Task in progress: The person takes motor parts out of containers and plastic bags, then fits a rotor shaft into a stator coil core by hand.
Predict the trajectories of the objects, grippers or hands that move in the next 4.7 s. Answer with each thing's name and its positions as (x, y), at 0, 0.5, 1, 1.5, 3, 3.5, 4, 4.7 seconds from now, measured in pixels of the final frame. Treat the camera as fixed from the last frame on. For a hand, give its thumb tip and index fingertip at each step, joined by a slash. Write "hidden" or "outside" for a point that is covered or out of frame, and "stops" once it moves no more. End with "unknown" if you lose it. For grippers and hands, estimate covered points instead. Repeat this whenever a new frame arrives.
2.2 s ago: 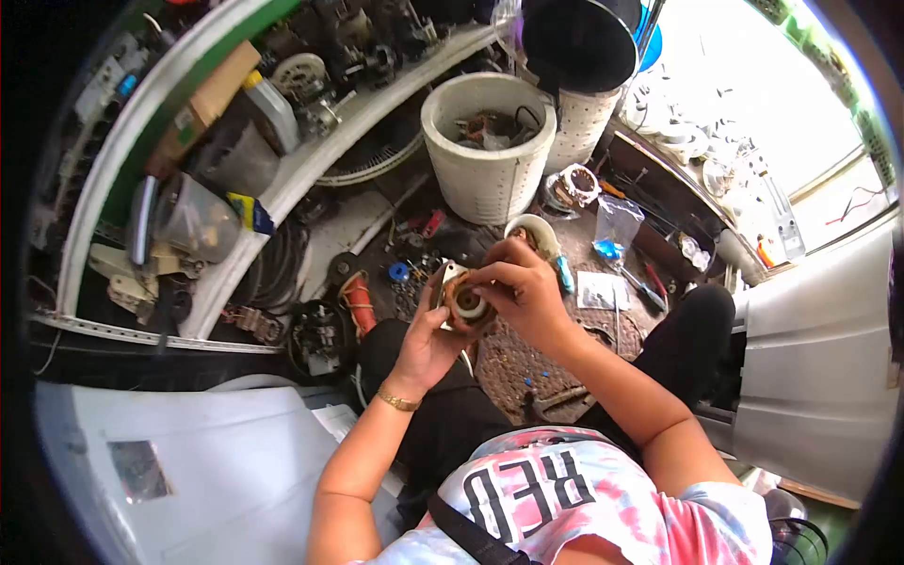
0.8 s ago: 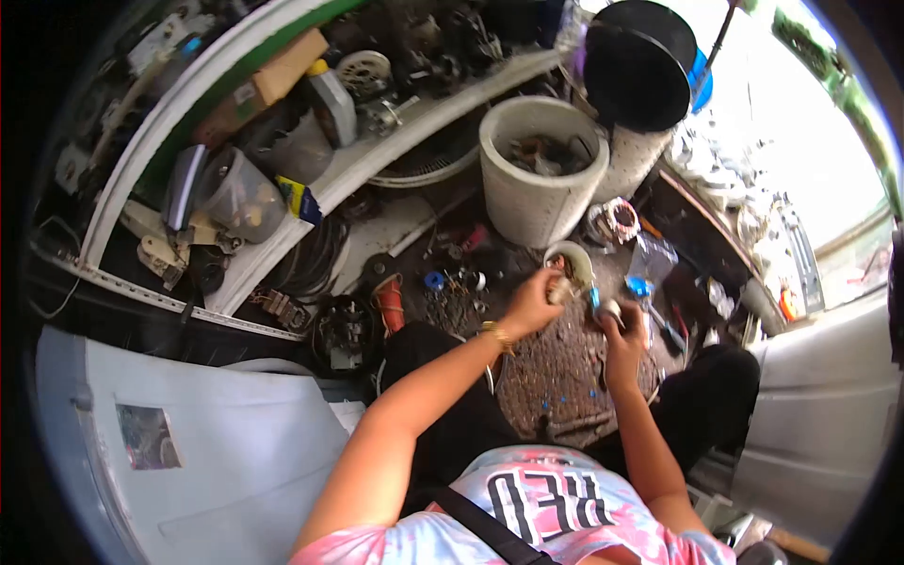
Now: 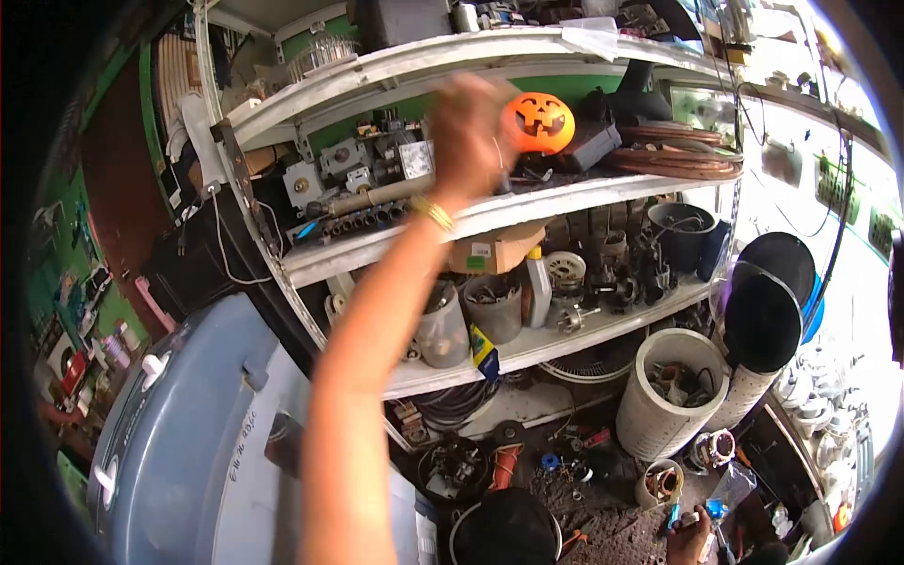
silver cylindrical rotor: (688, 520) (716, 538) (719, 558) (719, 563) hidden hidden hidden hidden
stator with bright copper windings and yellow wires: hidden hidden hidden hidden (667, 512) (655, 519) (642, 531) (675, 551)
crumpled clear plastic bag: hidden (258, 62) hidden hidden (667, 513) (666, 504) (651, 520) (680, 550)
left hand: (514, 115)/(505, 95) (254, 86)/(245, 77) (264, 83)/(248, 67) (267, 60)/(235, 58) (662, 502)/(661, 497) (647, 496)/(667, 513) (633, 506)/(653, 515) (675, 527)/(681, 535)
right hand: (703, 513)/(699, 507) (729, 531)/(731, 526) (730, 552)/(731, 549) (731, 554)/(734, 552) (665, 524)/(662, 519) (659, 531)/(671, 522) (662, 539)/(665, 539) outside/(688, 554)

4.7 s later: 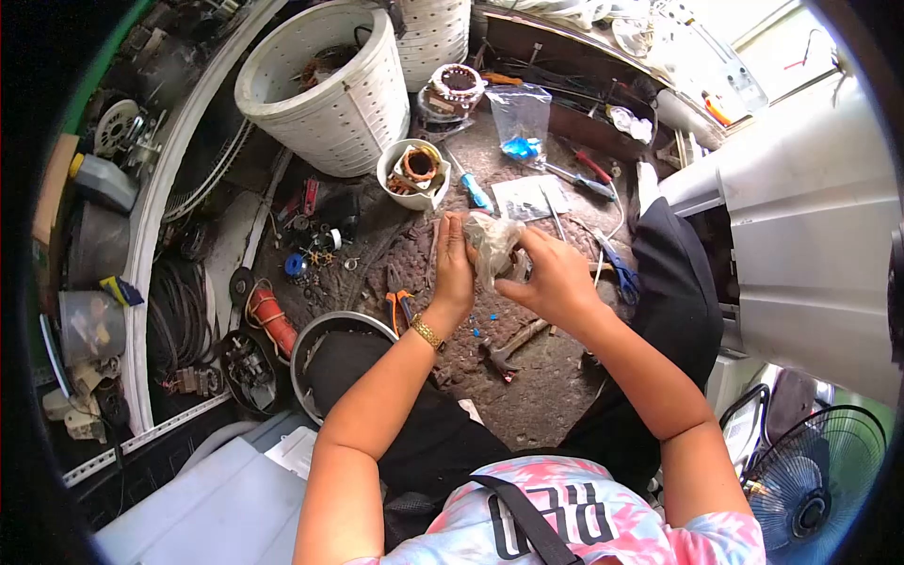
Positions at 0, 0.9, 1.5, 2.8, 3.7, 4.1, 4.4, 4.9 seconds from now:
silver cylindrical rotor: hidden hidden (591, 272) hidden hidden (592, 252) (598, 217) (555, 248)
stator with bright copper windings and yellow wires: (490, 249) (569, 217) (551, 240) (534, 255) (555, 240) (540, 251) (534, 242) (540, 249)
crumpled clear plastic bag: (492, 247) (519, 228) (334, 243) stops
left hand: (454, 218)/(477, 219) (458, 186)/(470, 201) (540, 262)/(541, 232) (529, 266)/(519, 236) (520, 248)/(530, 215) (526, 233)/(544, 234) (509, 222)/(536, 224) (517, 227)/(543, 229)
right hand: (502, 284)/(514, 240) (586, 223)/(576, 228) (580, 239)/(569, 239) (553, 270)/(558, 257) (567, 236)/(562, 236) (583, 230)/(576, 223) (595, 219)/(587, 206) (552, 266)/(555, 231)

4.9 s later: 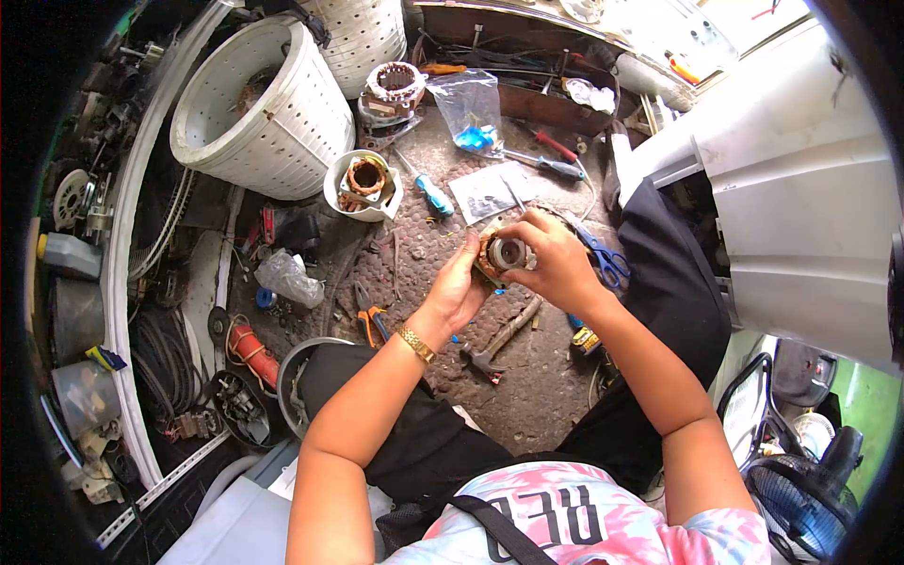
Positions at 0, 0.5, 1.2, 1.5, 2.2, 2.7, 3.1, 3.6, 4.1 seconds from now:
silver cylindrical rotor: (511, 253) (503, 255) (508, 260) (508, 261) (509, 263) (504, 266) (503, 264) (481, 255) (509, 302)
stator with bright copper windings and yellow wires: (499, 253) (502, 255) (508, 259) (506, 260) (509, 262) (505, 263) (500, 260) (475, 257) (456, 271)
left hand: (469, 233)/(499, 230) (470, 233)/(504, 232) (476, 235)/(506, 236) (476, 235)/(506, 239) (474, 236)/(504, 237) (473, 236)/(503, 236) (483, 246)/(506, 237) (456, 237)/(478, 231) (423, 246)/(440, 244)
right hand: (512, 273)/(509, 234) (506, 251)/(521, 209) (508, 263)/(504, 223) (512, 264)/(505, 224) (507, 264)/(514, 226) (503, 266)/(516, 227) (502, 265)/(510, 226) (483, 274)/(481, 234) (498, 274)/(470, 258)

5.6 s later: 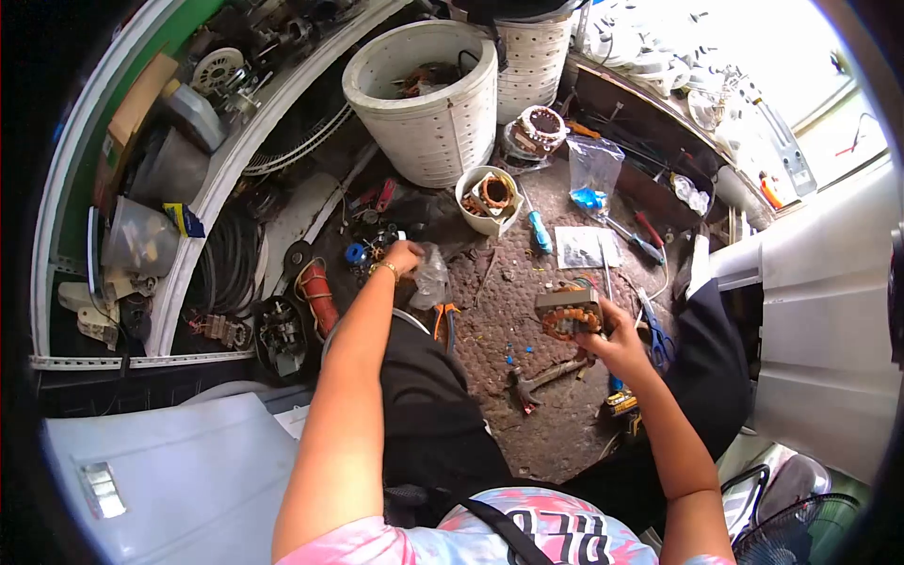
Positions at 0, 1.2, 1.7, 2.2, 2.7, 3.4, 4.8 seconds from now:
stator with bright copper windings and yellow wires: (568, 311) (613, 417) (625, 433) (629, 457) (562, 420) (570, 448) (524, 381)
crumpled clear plastic bag: (428, 275) (604, 390) (585, 425) (653, 454) (602, 415) (601, 449) (554, 379)
left hand: (419, 263)/(423, 257) (570, 419)/(599, 378) (632, 473)/(688, 454) (618, 489)/(643, 401) (571, 429)/(588, 407) (568, 447)/(591, 428) (531, 392)/(535, 360)
right hand: (576, 340)/(574, 306) (613, 434)/(630, 396) (633, 432)/(643, 398) (653, 471)/(657, 438) (646, 516)/(743, 404) (658, 461)/(660, 447) (618, 358)/(617, 353)

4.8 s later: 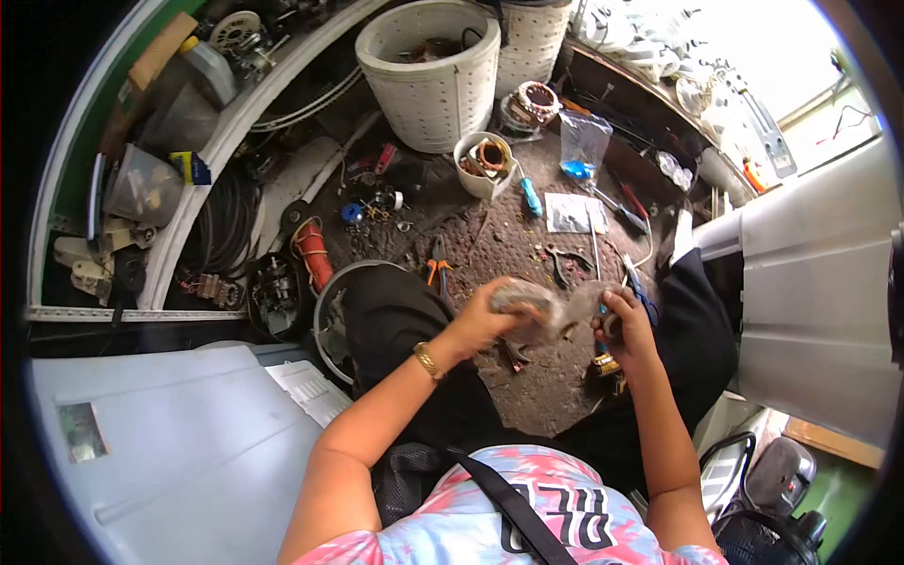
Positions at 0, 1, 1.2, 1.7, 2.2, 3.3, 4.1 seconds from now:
silver cylindrical rotor: (610, 325) (859, 367) (749, 231) (564, 249) (566, 260) (540, 259) (541, 259)
stator with bright copper windings and yellow wires: (521, 305) (442, 226) (505, 253) (483, 261) stops
crumpled clear plastic bag: (548, 309) (470, 228) (519, 264) (494, 273) stops
round metal rotor with dark sides: hidden hidden hidden hidden (365, 177) (393, 166) (552, 188)
left hand: (527, 320)/(531, 291) (452, 219)/(457, 212) (509, 248)/(509, 242) (389, 181)/(383, 182) (372, 183)/(365, 167) (377, 167)/(398, 162) (430, 61)/(423, 44)
right hand: (607, 293)/(606, 291) (864, 420)/(888, 347) (733, 240)/(735, 210) (557, 243)/(559, 230) (558, 254)/(561, 241) (541, 256)/(538, 241) (556, 192)/(554, 188)

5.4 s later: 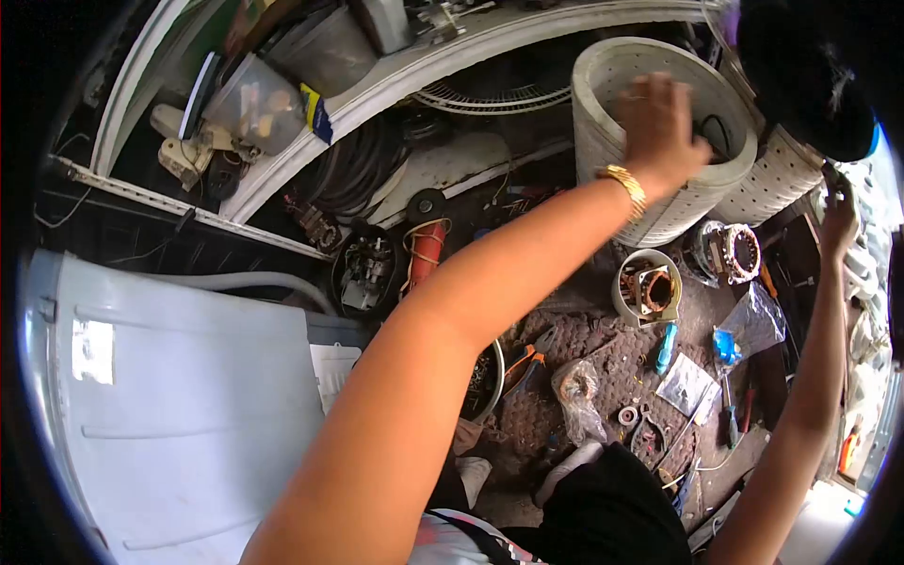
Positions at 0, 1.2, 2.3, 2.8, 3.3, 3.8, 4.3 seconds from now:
black helmet with visor: (808, 78) (837, 149) hidden hidden hidden hidden hidden
right hand: (831, 182)/(837, 176) (838, 185)/(843, 183) (865, 356)/(858, 353) unknown

